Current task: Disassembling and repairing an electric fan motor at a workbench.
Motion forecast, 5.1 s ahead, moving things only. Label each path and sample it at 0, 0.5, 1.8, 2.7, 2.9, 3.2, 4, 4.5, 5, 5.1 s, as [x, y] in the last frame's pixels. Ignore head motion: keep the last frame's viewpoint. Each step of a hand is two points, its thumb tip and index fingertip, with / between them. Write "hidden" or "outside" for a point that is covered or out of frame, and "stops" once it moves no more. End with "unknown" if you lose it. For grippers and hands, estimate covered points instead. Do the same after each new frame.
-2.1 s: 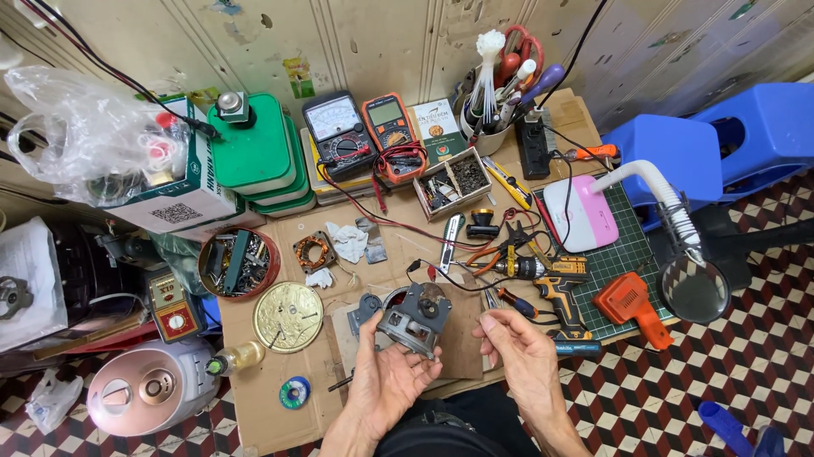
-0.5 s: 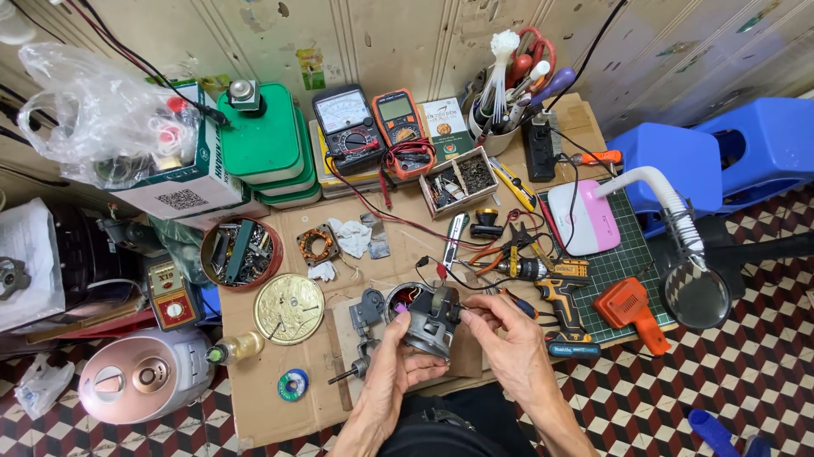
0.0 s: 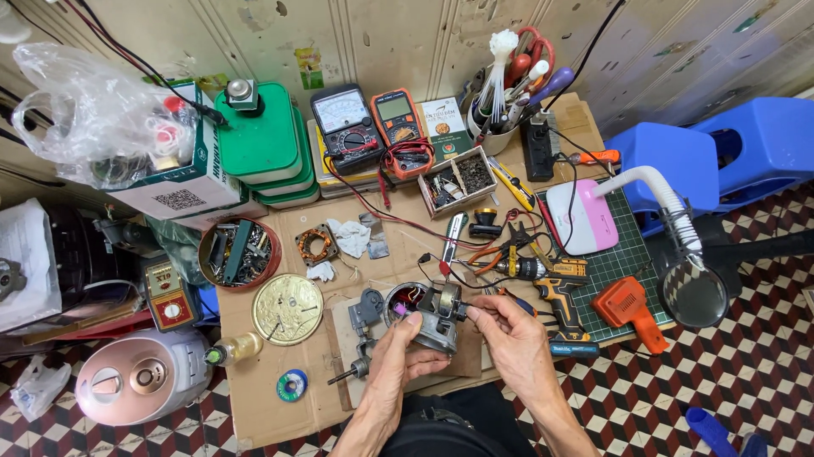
gray metal bracket with small round motor: [438, 319] [440, 319] [444, 319] [443, 325] [443, 325] [442, 325] [442, 324] [437, 323] [420, 319] [427, 315]
left hand: [409, 315]/[429, 326] [416, 314]/[431, 327] [421, 317]/[433, 326] [425, 321]/[431, 323] [424, 322]/[429, 320] [424, 321]/[429, 323] [424, 323]/[431, 326] [420, 320]/[429, 323] [413, 324]/[404, 309] [419, 326]/[405, 308]
right hand: [471, 314]/[471, 305] [476, 318]/[474, 311] [481, 315]/[475, 308] [466, 330]/[467, 320] [466, 329]/[466, 323] [465, 329]/[467, 326] [468, 330]/[468, 332] [464, 327]/[460, 334] [478, 338]/[474, 333] [489, 334]/[482, 331]

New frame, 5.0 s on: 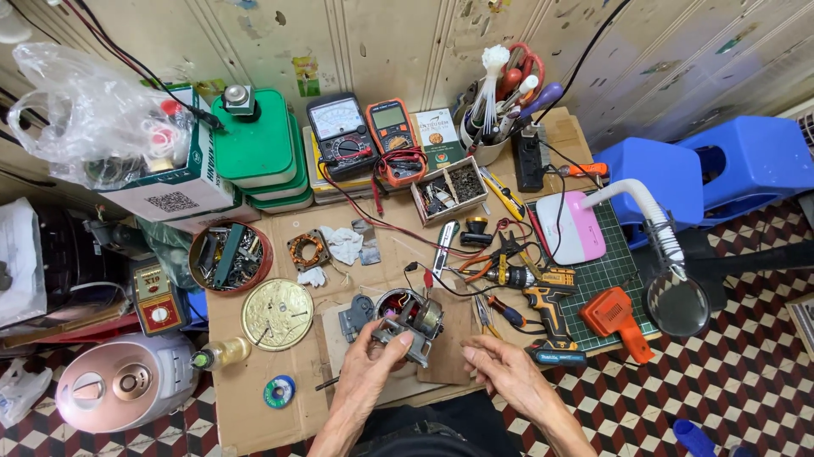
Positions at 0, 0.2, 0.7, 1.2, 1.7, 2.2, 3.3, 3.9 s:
gray metal bracket with small round motor: [412, 331] [419, 327] [423, 324] [414, 337] [443, 306] [425, 303] [377, 306] [364, 297]
black power lead with red and black alligator clips: [426, 277] [426, 277] [426, 277] [426, 277] [426, 277] [426, 277] [454, 284] [454, 278]
left hand: [405, 336]/[396, 321] [410, 339]/[397, 321] [427, 331]/[399, 316] [406, 354]/[377, 340] [468, 324]/[409, 304] [444, 330]/[370, 286] [371, 330]/[335, 272] [350, 308]/[322, 264]
right hand: [469, 351]/[465, 346] [480, 347]/[473, 344] [565, 190]/[570, 185] [536, 185]/[536, 165] [537, 180]/[530, 169] [487, 183]/[484, 176] [444, 293]/[438, 286] [456, 282]/[460, 279]

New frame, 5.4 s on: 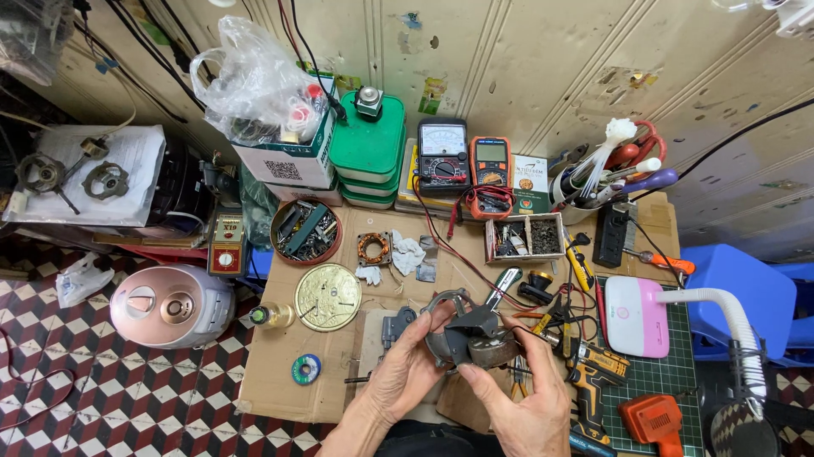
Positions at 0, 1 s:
right hand: [466, 368]/[509, 320] [480, 355]/[512, 317]

